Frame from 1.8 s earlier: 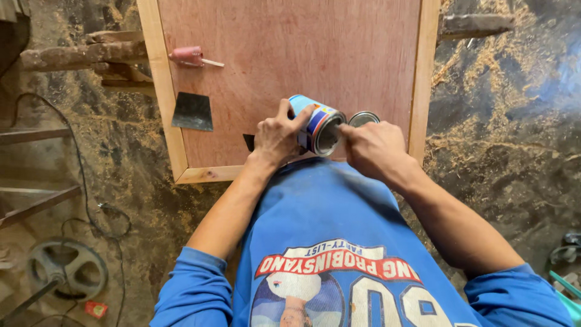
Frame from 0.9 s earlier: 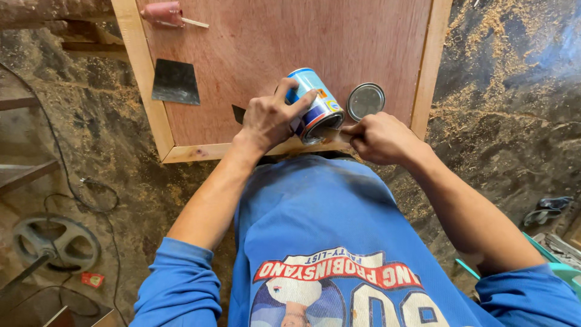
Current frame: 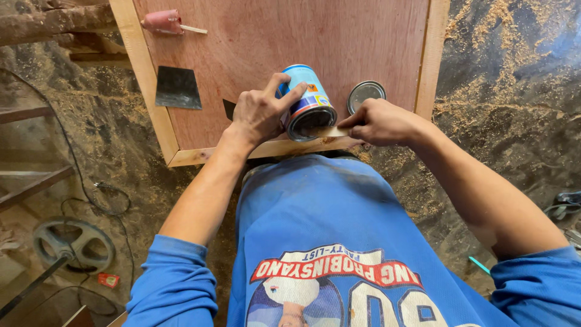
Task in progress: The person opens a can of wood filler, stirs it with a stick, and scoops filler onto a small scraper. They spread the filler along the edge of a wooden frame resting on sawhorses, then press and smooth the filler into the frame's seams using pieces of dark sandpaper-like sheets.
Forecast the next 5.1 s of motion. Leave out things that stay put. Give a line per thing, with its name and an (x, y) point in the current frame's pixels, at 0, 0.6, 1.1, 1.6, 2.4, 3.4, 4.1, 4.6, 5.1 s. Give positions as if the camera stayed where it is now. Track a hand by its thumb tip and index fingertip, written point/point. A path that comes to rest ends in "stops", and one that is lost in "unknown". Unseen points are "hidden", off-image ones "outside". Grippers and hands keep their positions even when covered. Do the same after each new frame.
blue can of wood filler: (306, 102) (298, 99) (293, 102) (286, 104) (296, 95) (304, 96) (272, 96) stops
flat wooden stirring stick: (330, 132) (315, 129) (299, 135) (302, 117) (313, 85) (319, 92) (331, 80) (339, 81) (343, 76)
larger dark scraper blade: (229, 109) (229, 109) (229, 109) (229, 109) (229, 109) (229, 109) (224, 172) (215, 171) (202, 175)
left hand: (286, 107)/(306, 85) (287, 108)/(296, 75) (283, 118)/(272, 83) (273, 113)/(259, 92) (288, 104)/(279, 62) (294, 96)/(295, 50) (250, 93)/(245, 96) (219, 137)/(221, 124) (240, 159)/(234, 136)
right hand: (354, 133)/(340, 126) (337, 132)/(327, 132) (321, 142)/(307, 140) (315, 127)/(309, 112) (332, 99)/(331, 95) (331, 89)/(329, 82) (357, 81)/(355, 77) (368, 87)/(364, 82) (372, 84)/(367, 80)

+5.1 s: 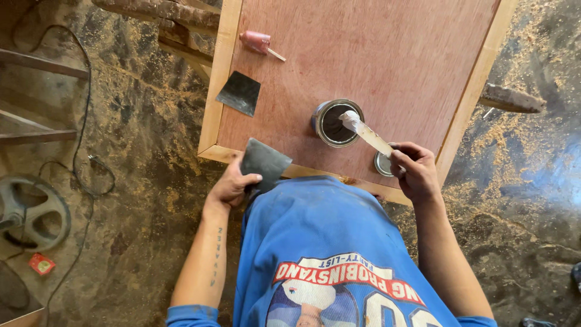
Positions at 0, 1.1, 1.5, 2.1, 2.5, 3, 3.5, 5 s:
flat wooden stirring stick: (372, 138) (412, 155) (400, 156) (400, 148) (400, 145) (387, 139) (378, 139) (356, 143)
larger dark scraper blade: (264, 164) (312, 121) (310, 132) (295, 137) (285, 139) (277, 136) (252, 144) (234, 126)
left hand: (262, 175)/(262, 155) (311, 106)/(325, 103) (331, 111)/(349, 110) (328, 112)/(343, 116) (325, 109)/(341, 111) (321, 109)/(338, 110) (311, 117)/(329, 117) (292, 121)/(312, 112)
right hand: (395, 152)/(391, 147) (438, 172)/(430, 161) (430, 170)/(424, 160) (435, 167)/(435, 159) (440, 167)/(436, 160) (410, 164)/(415, 155) (412, 163)/(412, 150) (380, 166)/(375, 149)

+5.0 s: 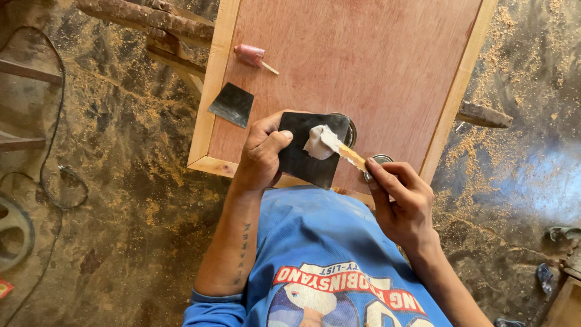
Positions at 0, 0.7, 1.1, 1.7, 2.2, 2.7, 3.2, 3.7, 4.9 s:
larger dark scraper blade: (311, 148) (294, 159) (237, 148) (179, 149) (167, 127) (234, 52) (232, 37) (239, 45) (245, 32)
red hardener tube: (250, 55) (250, 55) (250, 55) (250, 55) (250, 73) (253, 105) (259, 108) (257, 111) (264, 111)
thin wooden applicator stick: (270, 68) (270, 68) (270, 68) (270, 68) (271, 79) (274, 97) (279, 128) (296, 130) (301, 146)
left hand: (289, 134)/(308, 125) (276, 145)/(294, 139) (214, 148)/(224, 128) (162, 161)/(170, 140) (149, 136)/(160, 117) (240, 71)/(256, 61) (234, 51)/(249, 66) (234, 55)/(247, 64) (239, 43)/(255, 59)
right hand: (372, 177)/(368, 161) (375, 169)/(375, 160) (380, 162)/(379, 155) (275, 87)/(281, 54) (258, 91)/(271, 84) (255, 126)/(274, 125) (285, 143)/(290, 136) (317, 152)/(313, 141) (326, 161)/(318, 155)

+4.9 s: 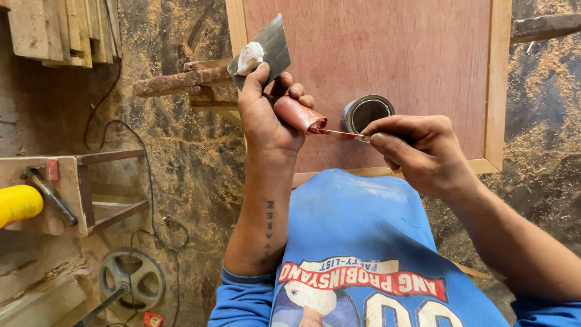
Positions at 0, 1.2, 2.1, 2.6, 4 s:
larger dark scraper blade: (261, 55) (319, 135) (333, 133) (332, 133) (330, 146)
red hardener tube: (300, 115) (305, 187) (297, 188) (294, 188) (295, 196)
thin wooden applicator stick: (344, 134) (380, 116) (396, 102) (392, 105) (382, 116)
left hand: (260, 66)/(277, 73) (280, 136)/(327, 96) (303, 152)/(337, 112) (307, 151)/(339, 116) (301, 161)/(323, 104)
right hand: (375, 140)/(365, 137) (438, 122)/(436, 121) (460, 110)/(462, 101) (441, 114)/(446, 106) (421, 118)/(433, 114)

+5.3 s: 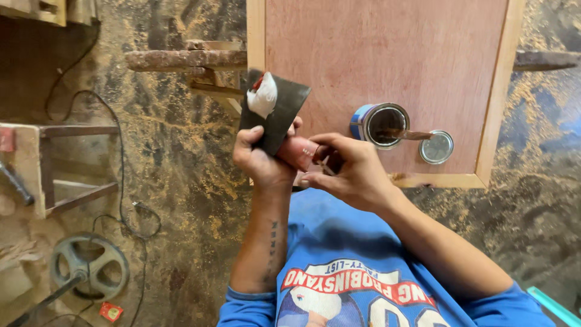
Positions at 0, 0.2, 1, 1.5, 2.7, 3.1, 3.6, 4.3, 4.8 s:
round metal can lid: (436, 147) (436, 147) (436, 147) (436, 147) (430, 144) (421, 139) (373, 113) (338, 107) (338, 107)
larger dark scraper blade: (271, 109) (255, 130) (204, 176) (210, 200) (98, 164) (199, 119) (175, 104) outside outside
smaller dark scraper blade: (273, 117) (273, 117) (273, 117) (273, 117) (273, 117) (273, 117) (273, 117) (249, 113) (255, 117)
red hardener tube: (298, 153) (283, 159) (306, 97) stops
thin wooden applicator stick: (321, 165) (319, 152) (314, 119) stops
left hand: (255, 130)/(276, 109) (243, 147)/(255, 123) (194, 190)/(194, 165) (199, 215)/(203, 183) (80, 155)/(108, 142) (174, 117)/(201, 98) (147, 102)/(179, 86) outside outside
right hand: (305, 181)/(310, 145) (293, 179)/(297, 153) (338, 158)/(338, 139) (355, 230)/(356, 242) (412, 145)/(459, 152) (384, 166)/(430, 165) (326, 152)/(352, 142) (253, 131)/(296, 118) (259, 134)/(296, 128)

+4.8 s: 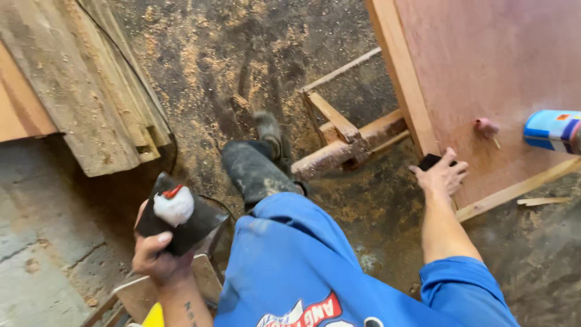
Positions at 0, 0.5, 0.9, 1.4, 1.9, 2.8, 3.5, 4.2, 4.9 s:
larger dark scraper blade: (180, 216) outside outside outside hidden hidden hidden hidden hidden
smaller dark scraper blade: (430, 163) (416, 151) outside hidden hidden hidden hidden hidden hidden
left hand: (158, 238)/(165, 198) outside outside outside unknown
right hand: (412, 169)/(453, 149) (422, 141)/(431, 151) outside outside unknown

